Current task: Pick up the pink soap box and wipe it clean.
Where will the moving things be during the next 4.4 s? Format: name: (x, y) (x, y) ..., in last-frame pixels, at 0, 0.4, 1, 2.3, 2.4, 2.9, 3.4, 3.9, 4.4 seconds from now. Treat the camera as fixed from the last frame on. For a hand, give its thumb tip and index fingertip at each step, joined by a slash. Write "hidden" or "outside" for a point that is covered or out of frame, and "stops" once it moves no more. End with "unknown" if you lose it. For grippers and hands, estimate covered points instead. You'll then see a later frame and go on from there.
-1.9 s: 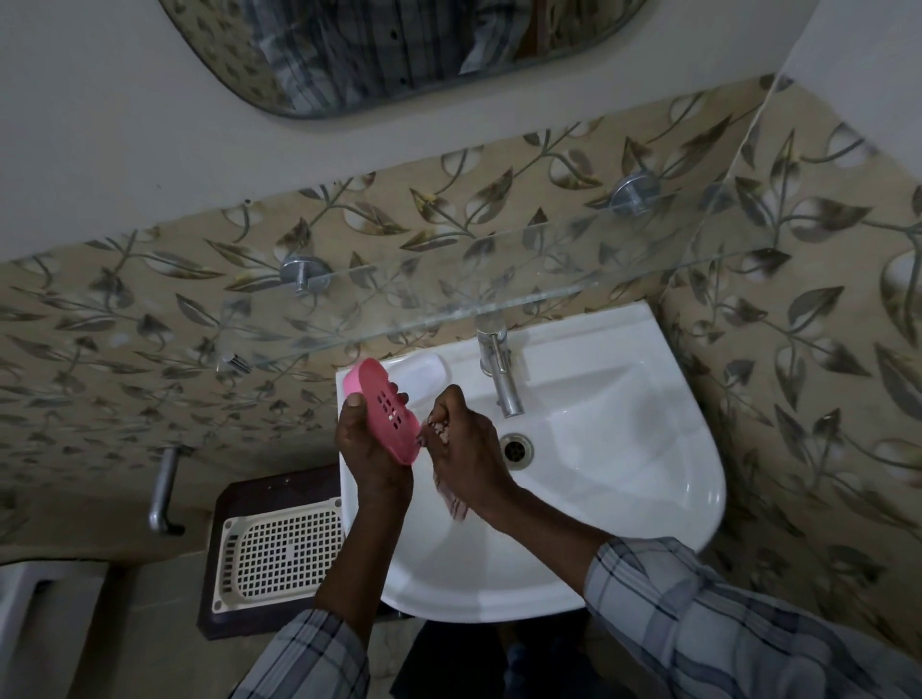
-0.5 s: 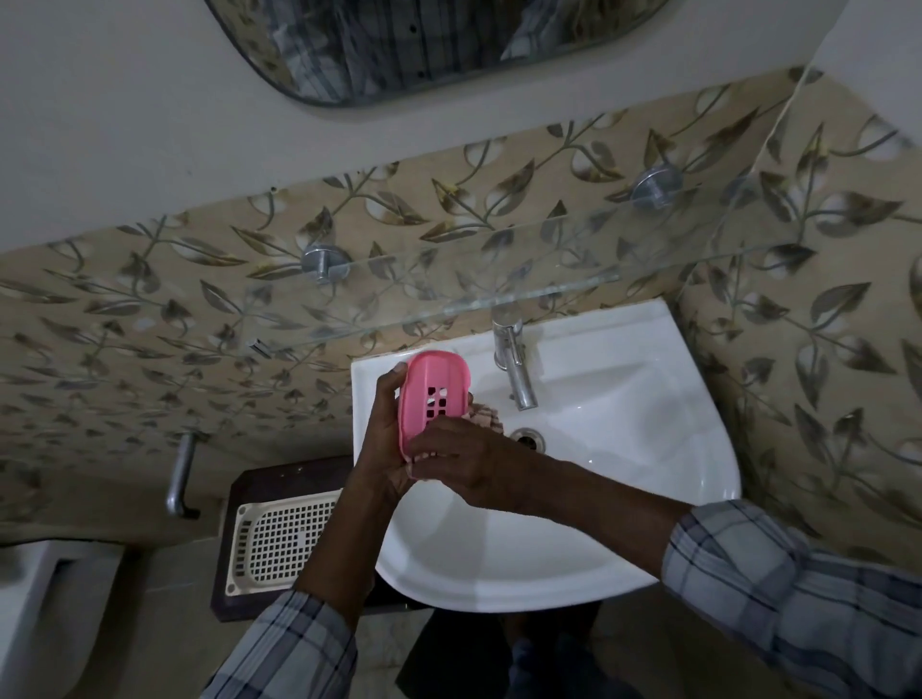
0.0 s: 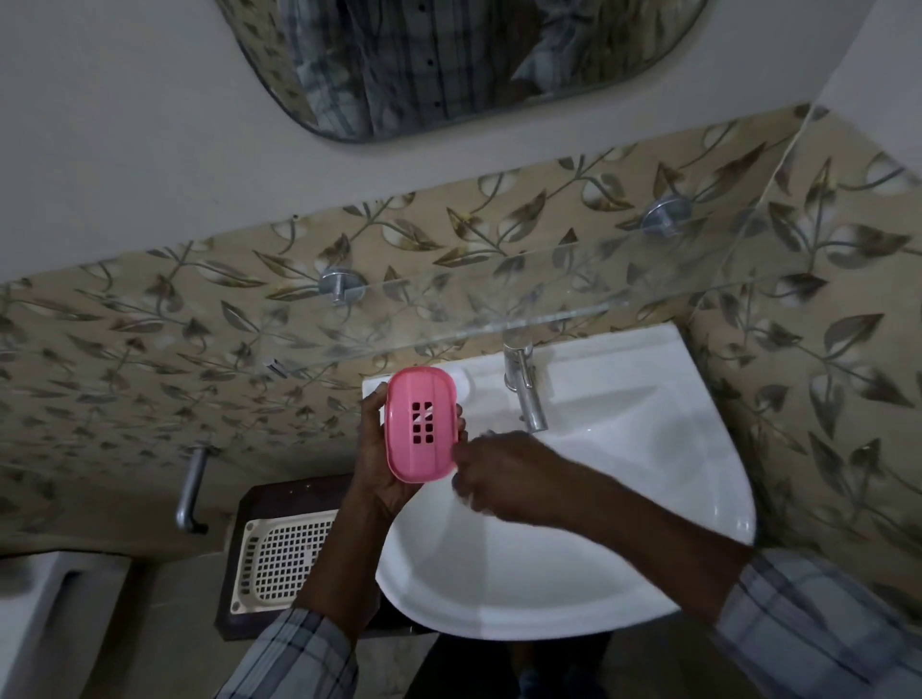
pink slotted soap box: (422, 424) (423, 434) (454, 476) (465, 423) (458, 429) (447, 434) (442, 437) (441, 406) (438, 423)
pink checked cloth: (483, 440) (463, 421) (466, 431) (517, 456) (514, 457) (528, 387) (474, 420) (458, 437) (464, 456)
left hand: (406, 393)/(460, 401) (406, 398)/(459, 404) (438, 434)/(488, 433) (413, 395)/(477, 400) (412, 400)/(477, 399) (396, 383)/(467, 405) (441, 384)/(482, 402) (421, 367)/(460, 384) (425, 377)/(465, 400)
right hand: (457, 507)/(452, 493) (462, 342)/(474, 360) (445, 497)/(470, 396) (497, 439)/(497, 424) (490, 442)/(494, 426) (521, 396)/(518, 374) (486, 437)/(468, 420) (452, 436)/(453, 433) (486, 440)/(464, 445)

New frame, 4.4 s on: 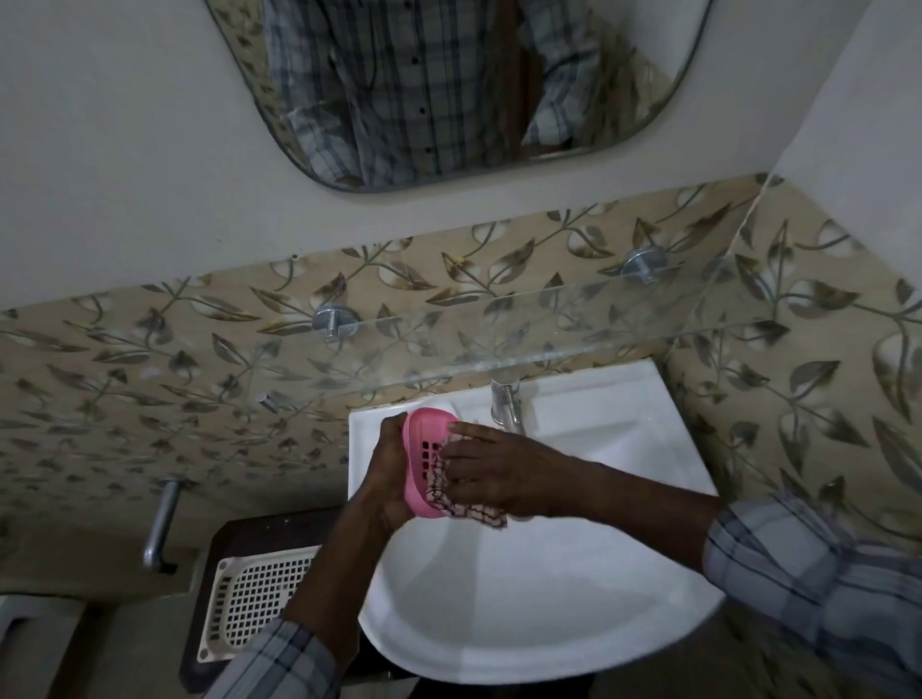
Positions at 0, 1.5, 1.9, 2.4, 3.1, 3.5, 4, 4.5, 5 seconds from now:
pink slotted soap box: (429, 460) (450, 448) (443, 445) (445, 458) (439, 469) (435, 476) (431, 483) (425, 479) (423, 490)
pink checked cloth: (455, 493) (466, 490) (458, 472) (486, 431) (473, 477) (451, 470) (442, 464) (447, 461) (506, 472)
left hand: (417, 414)/(456, 436) (441, 420)/(477, 438) (428, 418)/(471, 432) (429, 429)/(465, 431) (444, 445)/(479, 441) (422, 459)/(471, 438) (408, 465)/(457, 441) (412, 449)/(458, 441) (412, 459)/(446, 468)
right hand: (477, 477)/(455, 482) (475, 478)/(458, 472) (478, 501)/(449, 469) (492, 425)/(485, 410) (477, 454)/(470, 435) (467, 455)/(481, 427) (467, 432)/(460, 412) (493, 510)/(444, 451) (517, 438)/(487, 439)

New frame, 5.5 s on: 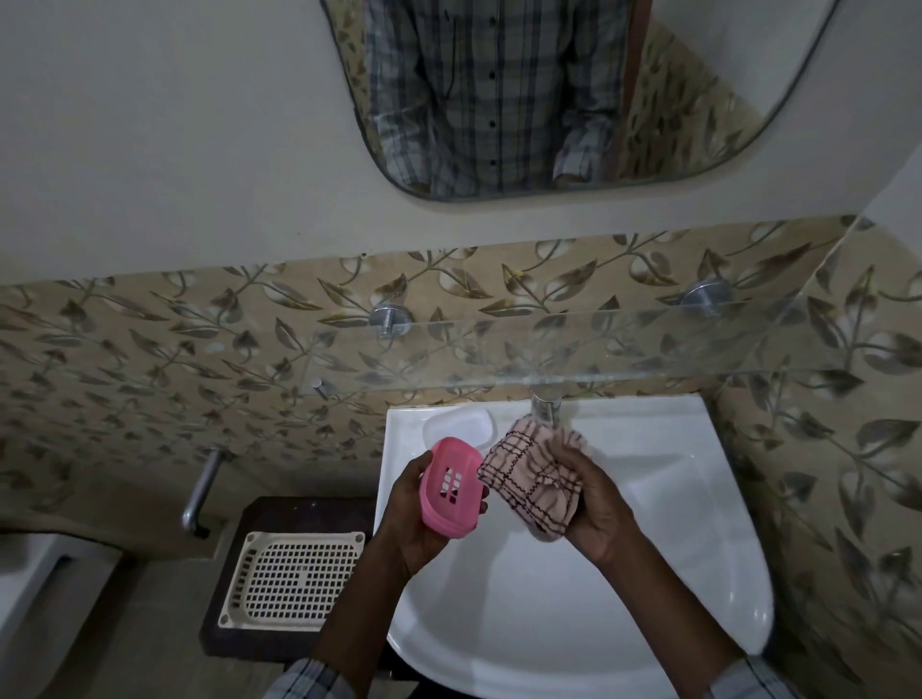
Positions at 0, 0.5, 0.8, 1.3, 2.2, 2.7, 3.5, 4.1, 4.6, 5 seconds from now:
pink slotted soap box: (451, 487) (454, 482) (459, 496) (464, 467) (470, 464) (488, 467) (481, 470) (468, 461) (481, 473) (457, 458)
pink checked cloth: (533, 476) (490, 466) (500, 468) (484, 497) (491, 507) (521, 478) (501, 524) (559, 439) (538, 452) (565, 495)
left hand: (444, 455)/(478, 470) (453, 444)/(488, 459) (458, 455)/(493, 472) (457, 430)/(494, 451) (464, 434)/(499, 451) (448, 448)/(460, 431) (467, 436)/(501, 462) (441, 426)/(494, 438) (446, 438)/(502, 442) (429, 434)/(486, 427)
right hand: (530, 462)/(522, 439) (501, 476)/(477, 463) (516, 474)/(490, 467) (499, 504)/(477, 475) (489, 503)/(473, 485) (477, 486)/(492, 457) (501, 525)/(482, 507) (556, 437)/(546, 402) (561, 456)/(541, 429) (556, 483)/(551, 446)

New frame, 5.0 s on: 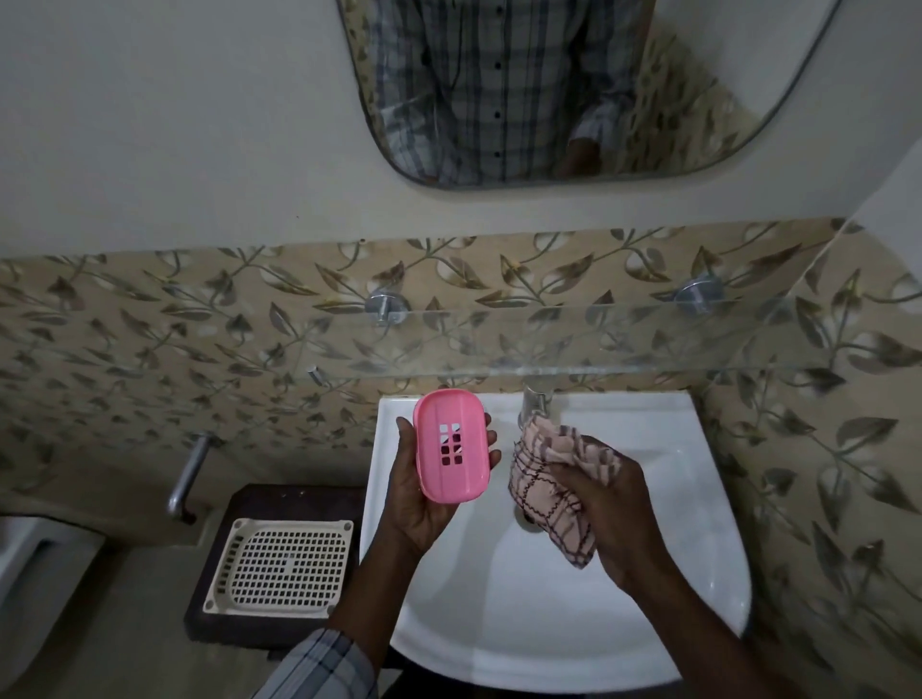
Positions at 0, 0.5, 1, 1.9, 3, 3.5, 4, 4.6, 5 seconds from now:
pink slotted soap box: (451, 445) (496, 432) (460, 419) (491, 406) (461, 449) (449, 448) (485, 470) (477, 477) (474, 458)
pink checked cloth: (556, 483) (513, 506) (501, 479) (501, 479) (513, 499) (571, 483) (547, 461) (468, 463) (536, 462)
left hand: (424, 419)/(480, 416) (482, 429)/(499, 420) (455, 393)/(481, 387) (487, 382)/(504, 375) (420, 410)/(482, 415) (422, 408)/(467, 408) (448, 437)/(473, 433) (451, 455)/(480, 441) (438, 433)/(460, 422)
right hand: (548, 471)/(544, 435) (504, 496)/(484, 490) (501, 481)/(488, 453) (504, 486)/(497, 448) (518, 495)/(493, 459) (573, 477)/(547, 456) (538, 450)/(531, 424) (470, 476)/(466, 442) (504, 454)/(506, 456)

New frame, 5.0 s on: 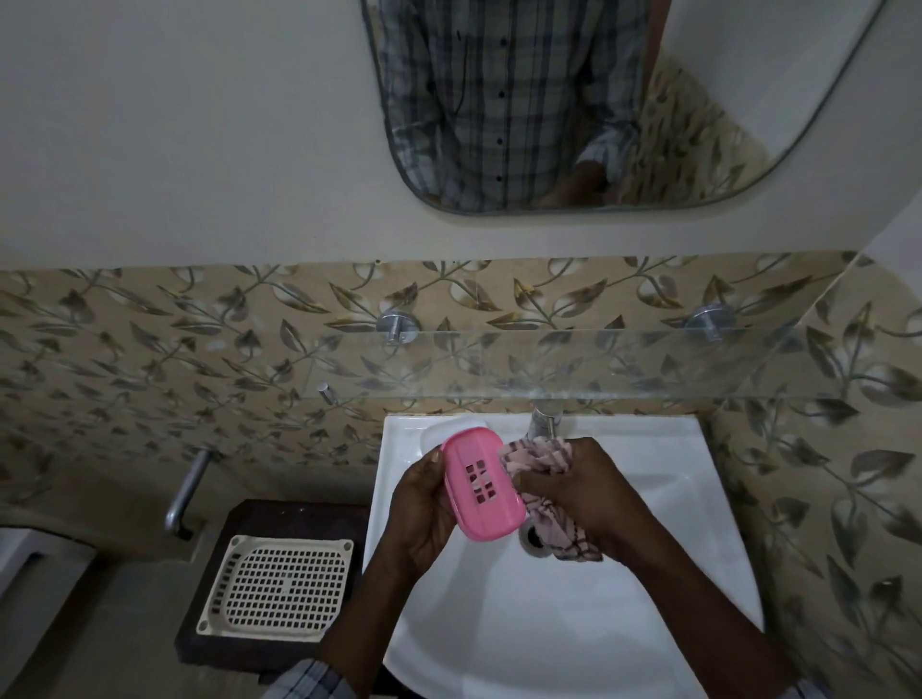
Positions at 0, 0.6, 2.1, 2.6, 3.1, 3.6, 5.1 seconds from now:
pink slotted soap box: (483, 483) (471, 478) (487, 495) (487, 502) (500, 502) (483, 483) (457, 467)
pink checked cloth: (547, 490) (496, 489) (520, 483) (519, 468) (526, 480) (509, 513) (466, 454)
left hand: (447, 457)/(469, 445) (444, 450)/(469, 436) (471, 474)/(472, 462) (481, 483)/(481, 474) (479, 452)/(497, 464) (456, 443)/(498, 461) (398, 432)/(481, 431)
right hand: (515, 480)/(517, 483) (481, 460)/(484, 452) (504, 473)/(505, 445) (521, 478)/(525, 437) (517, 470)/(521, 441) (509, 500)/(514, 490) (481, 476)/(463, 437)

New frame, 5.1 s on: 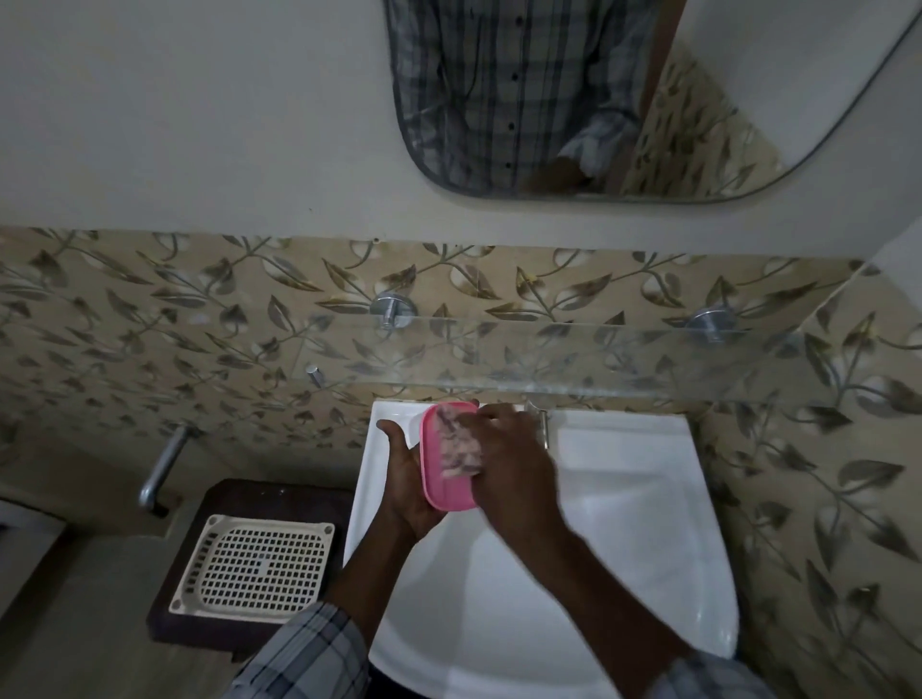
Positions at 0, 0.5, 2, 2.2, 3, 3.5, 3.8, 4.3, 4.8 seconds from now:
pink slotted soap box: (449, 457) (482, 643) (510, 554) (495, 545) (472, 465) (479, 472) (517, 486) (540, 477) (527, 481)
pink checked cloth: (460, 444) (483, 485) (560, 559) (509, 531) (511, 507) (567, 486) (524, 451) (549, 489) (543, 461)
left hand: (389, 417)/(475, 421) (427, 439)/(481, 443) (481, 511)/(517, 523) (479, 490)/(520, 500) (436, 423)/(480, 433) (473, 447)/(481, 441) (515, 462)/(517, 456) (532, 474)/(523, 444) (514, 480)/(526, 462)
right hand: (474, 467)/(457, 426) (489, 478)/(484, 450) (551, 559)/(547, 521) (501, 520)/(503, 486) (497, 490)/(484, 480) (567, 472)/(561, 442) (545, 462)/(522, 420) (541, 467)/(532, 443) (545, 456)/(527, 426)

